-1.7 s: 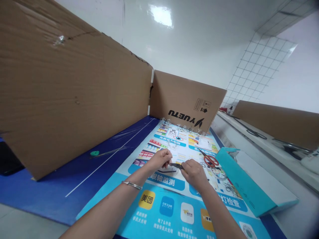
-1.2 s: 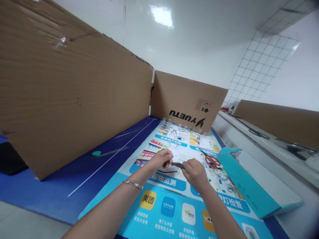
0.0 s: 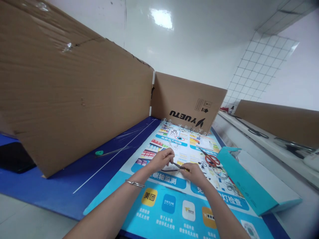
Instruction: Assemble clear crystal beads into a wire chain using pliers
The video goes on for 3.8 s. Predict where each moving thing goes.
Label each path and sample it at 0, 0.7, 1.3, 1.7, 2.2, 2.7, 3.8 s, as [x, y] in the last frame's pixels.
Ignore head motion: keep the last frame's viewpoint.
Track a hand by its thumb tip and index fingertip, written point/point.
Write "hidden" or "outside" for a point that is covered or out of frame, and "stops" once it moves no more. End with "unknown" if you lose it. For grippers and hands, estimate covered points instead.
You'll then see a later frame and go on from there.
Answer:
clear crystal bead and wire link: [172, 161] [172, 153] [170, 162] [169, 163] [169, 163] [169, 164] [172, 165]
left hand: [174, 156]/[174, 158] [171, 154]/[171, 157] [172, 157]/[171, 161] [171, 158]/[171, 161] [171, 159]/[170, 162] [172, 159]/[171, 162] [176, 162]/[175, 166]
right hand: [181, 170]/[181, 172] [184, 166]/[183, 164] [183, 167]/[181, 164] [182, 167]/[179, 163] [182, 167]/[179, 163] [182, 167]/[179, 163] [181, 173]/[180, 174]

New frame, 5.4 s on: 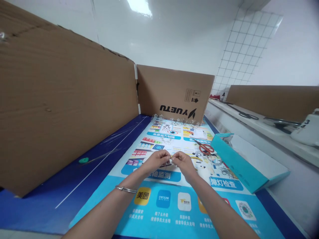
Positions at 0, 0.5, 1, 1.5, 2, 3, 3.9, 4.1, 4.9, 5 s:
yellow-handled pliers: [193, 158] [193, 158] [193, 158] [193, 158] [190, 158] [186, 159] [187, 159] [186, 158] [183, 158] [181, 157]
clear crystal bead and wire link: [170, 159] [170, 159] [169, 158] [171, 159] [159, 151] hidden hidden hidden [158, 149] [158, 148]
left hand: [170, 157]/[170, 160] [169, 157]/[169, 160] [169, 157]/[168, 159] [172, 158]/[170, 161] [158, 152]/[158, 154] [150, 153]/[148, 154] [157, 153]/[157, 153] [158, 152]/[160, 149] [157, 148]/[156, 151] [157, 148]/[157, 151]
right hand: [174, 158]/[173, 159] [173, 159]/[173, 160] [172, 160]/[172, 161] [174, 159]/[173, 161] [178, 156]/[176, 156] [188, 163]/[189, 157] [189, 163]/[190, 159] [189, 162]/[190, 158] [184, 158]/[186, 157] [182, 158]/[183, 158]

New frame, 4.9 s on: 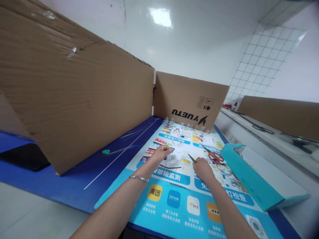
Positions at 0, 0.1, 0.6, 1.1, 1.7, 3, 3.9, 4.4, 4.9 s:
yellow-handled pliers: [195, 162] [194, 161] [185, 163] [186, 163] [185, 162] [182, 162] [184, 166] [188, 165] [183, 164]
clear crystal bead and wire link: [173, 150] [174, 150] [176, 152] [177, 155] [172, 152] [173, 158] [176, 161] [176, 158] [174, 160]
left hand: [173, 150]/[171, 152] [173, 150]/[172, 152] [176, 152]/[174, 154] [178, 153]/[178, 155] [172, 148]/[171, 152] [175, 153]/[174, 156] [178, 157]/[177, 160] [177, 154]/[176, 157] [176, 154]/[175, 158]
right hand: [195, 163]/[196, 163] [193, 162]/[194, 163] [184, 165]/[185, 169] [184, 166]/[185, 168] [184, 165]/[186, 163] [185, 164]/[185, 162] [185, 170]/[187, 169] [187, 168]/[189, 166] [185, 167]/[187, 164]

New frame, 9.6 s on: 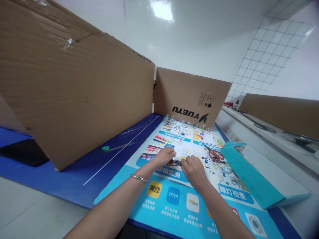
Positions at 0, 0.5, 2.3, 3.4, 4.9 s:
yellow-handled pliers: [180, 163] [182, 163] [187, 161] stops

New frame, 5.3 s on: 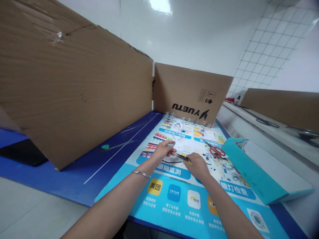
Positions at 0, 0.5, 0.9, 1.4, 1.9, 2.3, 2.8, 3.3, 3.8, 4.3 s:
left hand: [175, 144]/[175, 143] [175, 144]/[175, 145] [175, 145]/[174, 147] [176, 148]/[177, 149] [176, 149]/[175, 151] [175, 150]/[175, 151] [174, 150]/[175, 152] [175, 150]/[176, 152] [175, 148]/[176, 149] [176, 147]/[176, 149]

